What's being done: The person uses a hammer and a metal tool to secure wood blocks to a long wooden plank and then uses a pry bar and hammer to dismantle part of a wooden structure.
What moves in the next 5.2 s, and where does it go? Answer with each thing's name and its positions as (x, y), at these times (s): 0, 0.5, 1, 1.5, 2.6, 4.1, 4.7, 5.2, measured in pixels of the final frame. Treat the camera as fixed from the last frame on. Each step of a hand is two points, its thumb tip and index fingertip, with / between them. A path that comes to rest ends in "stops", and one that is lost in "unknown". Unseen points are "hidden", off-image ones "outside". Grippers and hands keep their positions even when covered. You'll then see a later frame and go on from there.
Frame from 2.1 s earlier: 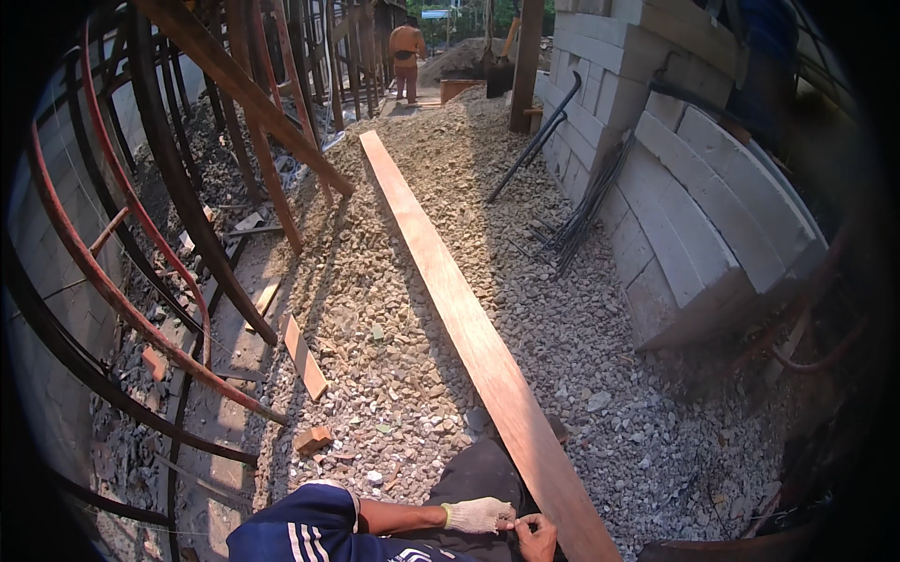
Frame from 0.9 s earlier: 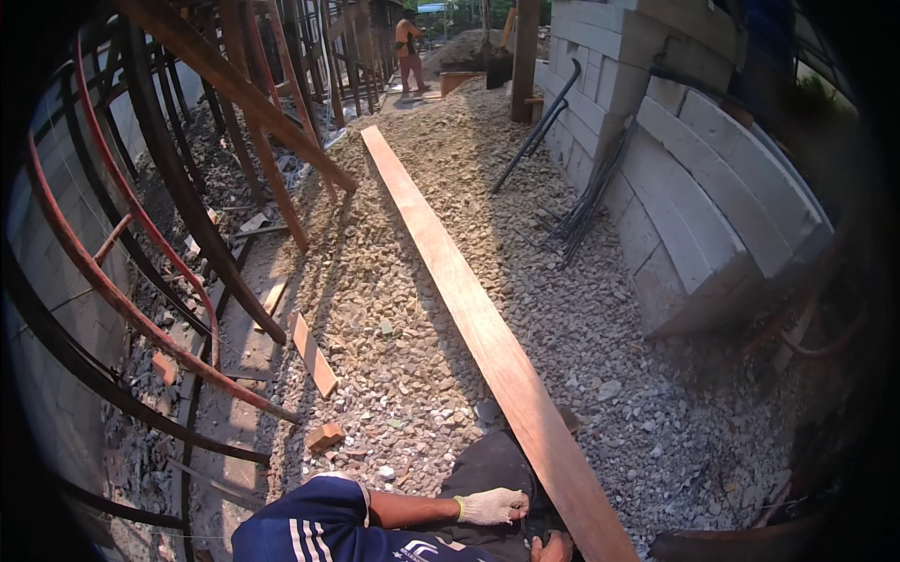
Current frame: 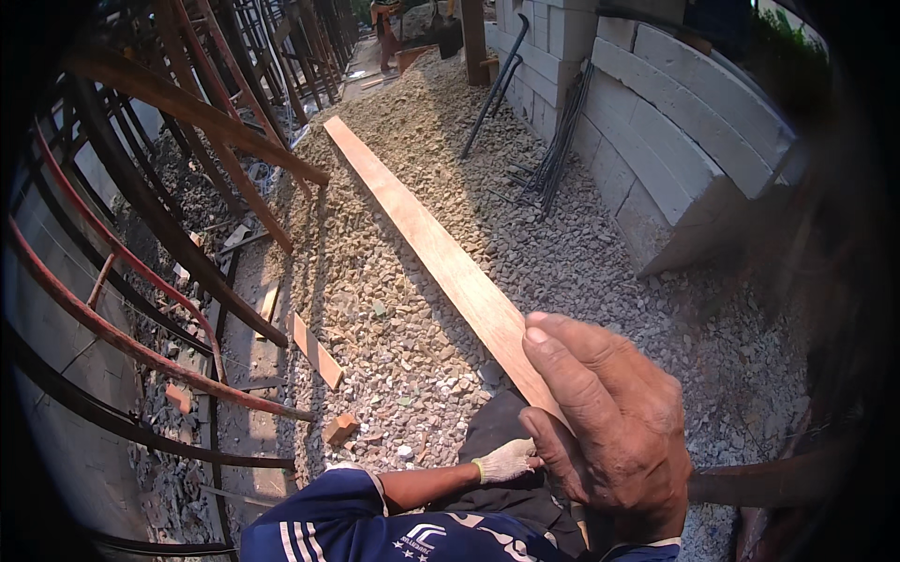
wooden-handled ball-peen hammer: hidden hidden hidden hidden hidden (586, 398) (553, 210) (576, 417)
left hand: (542, 459)/(535, 461) (542, 462)/(536, 465) (545, 450)/(538, 456) (547, 445)/(540, 452) (538, 410)/(532, 414) (544, 367)/(542, 363) (552, 366)/(551, 361) (552, 375)/(551, 370)
right hand: (519, 420)/(524, 355) (522, 500)/(531, 480) (666, 117)/(688, 66) unknown

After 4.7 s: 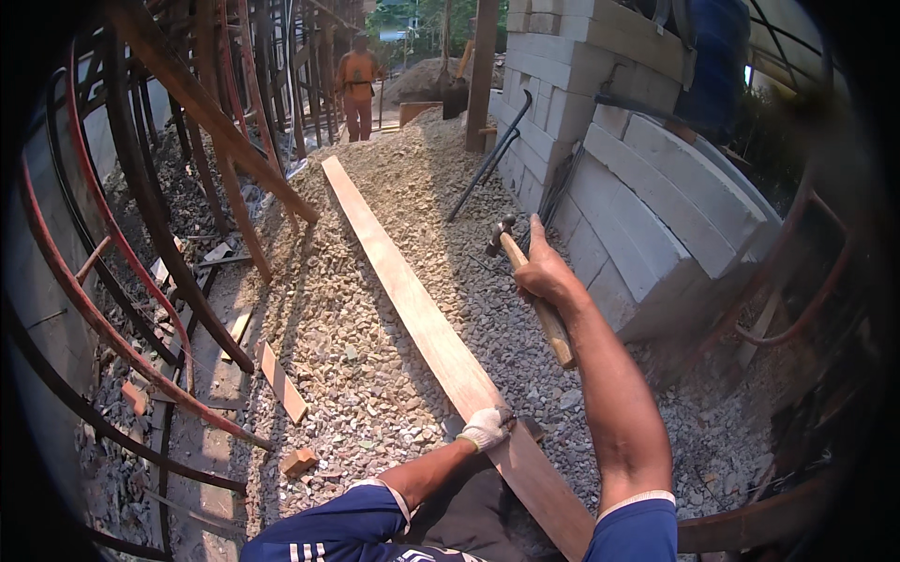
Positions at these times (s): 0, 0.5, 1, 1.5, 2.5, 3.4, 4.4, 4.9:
wooden-handled ball-peen hammer: (530, 281) (535, 467) (539, 477) (538, 479) (552, 444) (536, 464) (597, 508) (613, 498)
left hand: (513, 423)/(513, 418) (513, 431)/(512, 426) (512, 423)/(511, 418) (512, 423)/(511, 418) (511, 420)/(510, 416) (500, 411)/(500, 407) (510, 396)/(508, 394) (511, 397)/(507, 395)
right hand: (528, 276)/(543, 219) (526, 495)/(549, 465) (527, 505)/(550, 477) (524, 503)/(548, 478) (534, 485)/(556, 455) (526, 500)/(544, 472) (530, 490)/(544, 482) (531, 492)/(563, 474)

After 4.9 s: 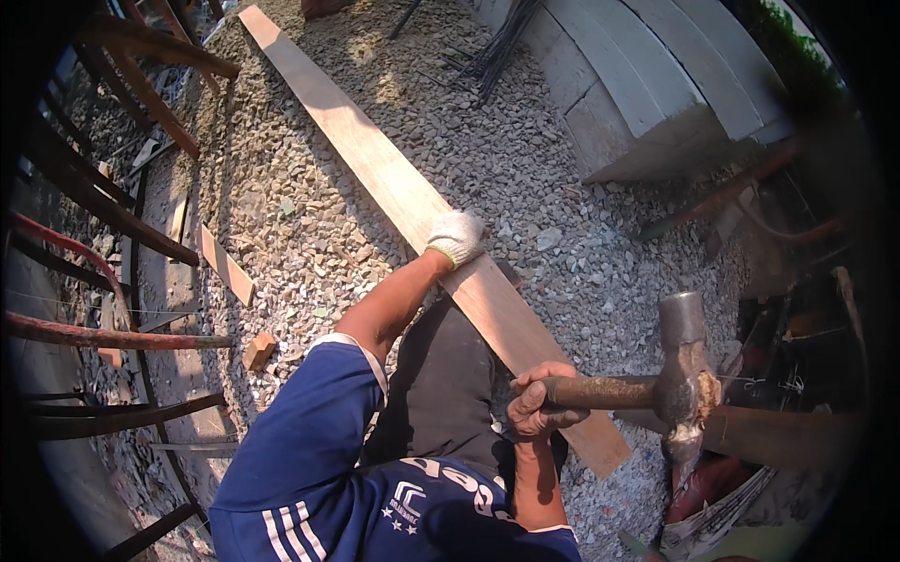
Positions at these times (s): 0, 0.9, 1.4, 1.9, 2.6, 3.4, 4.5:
long wooden plank: (426, 225) (426, 225) (426, 225) (426, 225) (426, 225) (464, 257) (467, 338)
wooden-handled ball-peen hammer: (622, 393) (549, 278) (522, 297) (496, 322) (541, 503) hidden hidden
left hand: (483, 237)/(477, 235) (480, 237)/(476, 235) (478, 238)/(476, 235) (474, 225)/(464, 227) (472, 216)/(452, 210) (448, 260)/(453, 274) (431, 301)/(434, 313)
right hand: (520, 374)/(562, 358) (524, 358)/(555, 325) (511, 359)/(532, 329) (490, 371)/(510, 338) (517, 525)/(530, 521) (569, 379)/(584, 377) (582, 445)/(601, 426)

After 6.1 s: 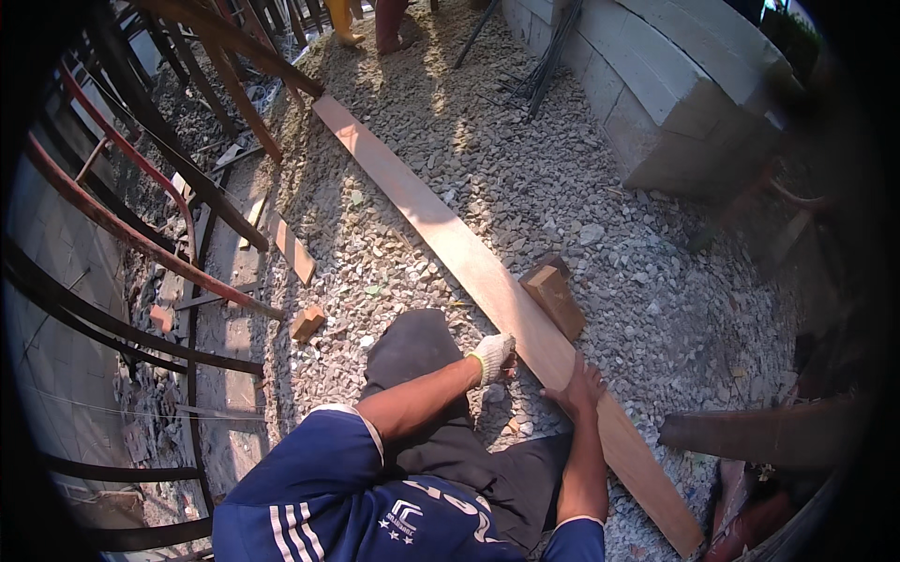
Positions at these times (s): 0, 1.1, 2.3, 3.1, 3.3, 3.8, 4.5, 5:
long wooden plank: (492, 288) (521, 332) (521, 332) (521, 332) (501, 308) (505, 337) (446, 296) (443, 247)
left hand: (513, 349)/(513, 349) (515, 443)/(535, 423) (599, 372)/(584, 351) (514, 489)/(526, 474) (527, 505)/(533, 496) (507, 540)/(515, 528) (547, 520)/(547, 507) (570, 482)/(569, 471)
right hand: (542, 396)/(581, 353) (521, 450)/(523, 442) outside (542, 455)/(561, 441) (575, 395)/(604, 376) (573, 414)/(603, 391) (556, 443)/(581, 421) (580, 403)/(594, 381)

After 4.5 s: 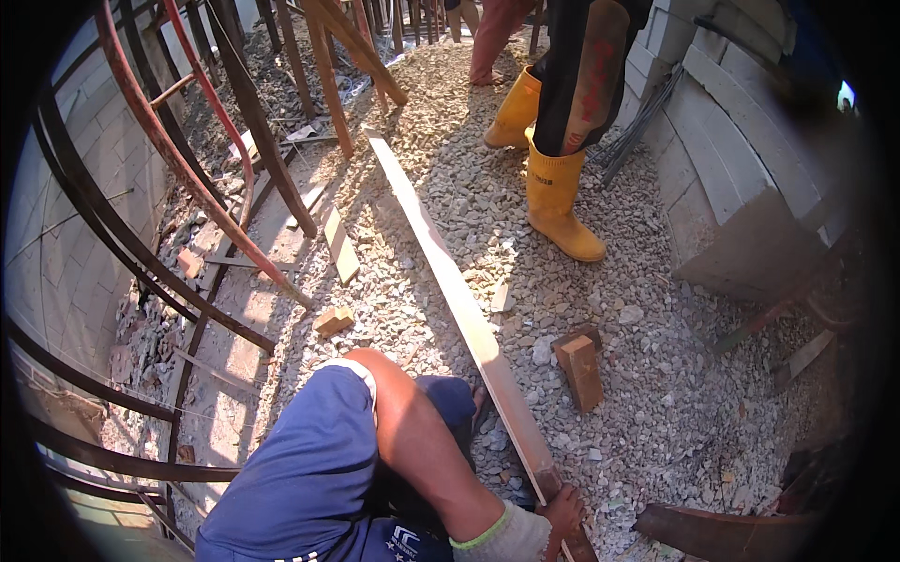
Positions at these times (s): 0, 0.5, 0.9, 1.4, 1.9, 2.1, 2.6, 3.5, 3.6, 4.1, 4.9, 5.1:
long wooden plank: (478, 337) (490, 290) (500, 293) (501, 293) (502, 296) (501, 294) (505, 296) (462, 285) stops
left hand: outside/(522, 561) (548, 543)/(550, 533) (557, 539)/(559, 530) (562, 539)/(566, 529) (564, 540)/(570, 529) (564, 540)/(571, 529) (562, 539)/(572, 528) (547, 542)/(560, 530) (545, 547)/(559, 535) (543, 545)/(559, 534) (554, 533)/(570, 521) (556, 531)/(573, 518)
right hand: (540, 505)/(571, 491) (575, 473)/(594, 456) (585, 463)/(601, 451) (587, 463)/(607, 450) (586, 463)/(608, 451) (587, 463)/(606, 451) (593, 451)/(614, 435) (506, 242)/(531, 143) (524, 165)/(540, 59) (539, 268)/(548, 204) (532, 385)/(540, 349) (534, 391)/(542, 357)

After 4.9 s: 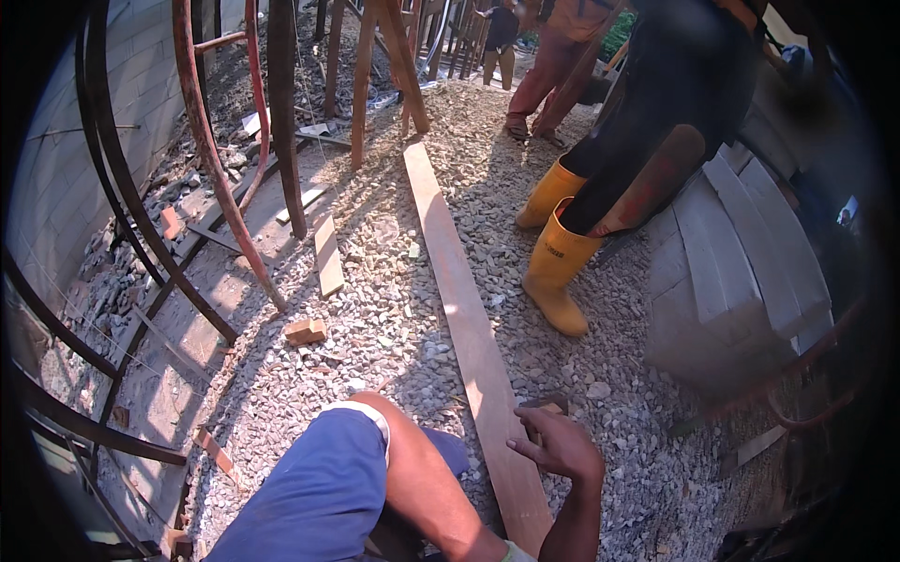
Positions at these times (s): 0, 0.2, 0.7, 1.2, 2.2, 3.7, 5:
long wooden plank: (474, 341) (474, 341) (474, 341) (474, 341) (474, 341) (474, 341) (535, 447)
narrow brown wooden batten: (577, 64) (577, 64) (577, 64) (577, 64) (607, 60) (559, 406) (588, 405)
left hand: outside outside outside (537, 522)/(564, 500) (585, 118)/(540, 76) (533, 414)/(554, 397) (524, 428)/(515, 405)
right hand: (509, 444)/(521, 411) (508, 450)/(520, 419) (493, 460)/(505, 433) (476, 503)/(490, 484) outside/(486, 560) (588, 525)/(582, 522) outside

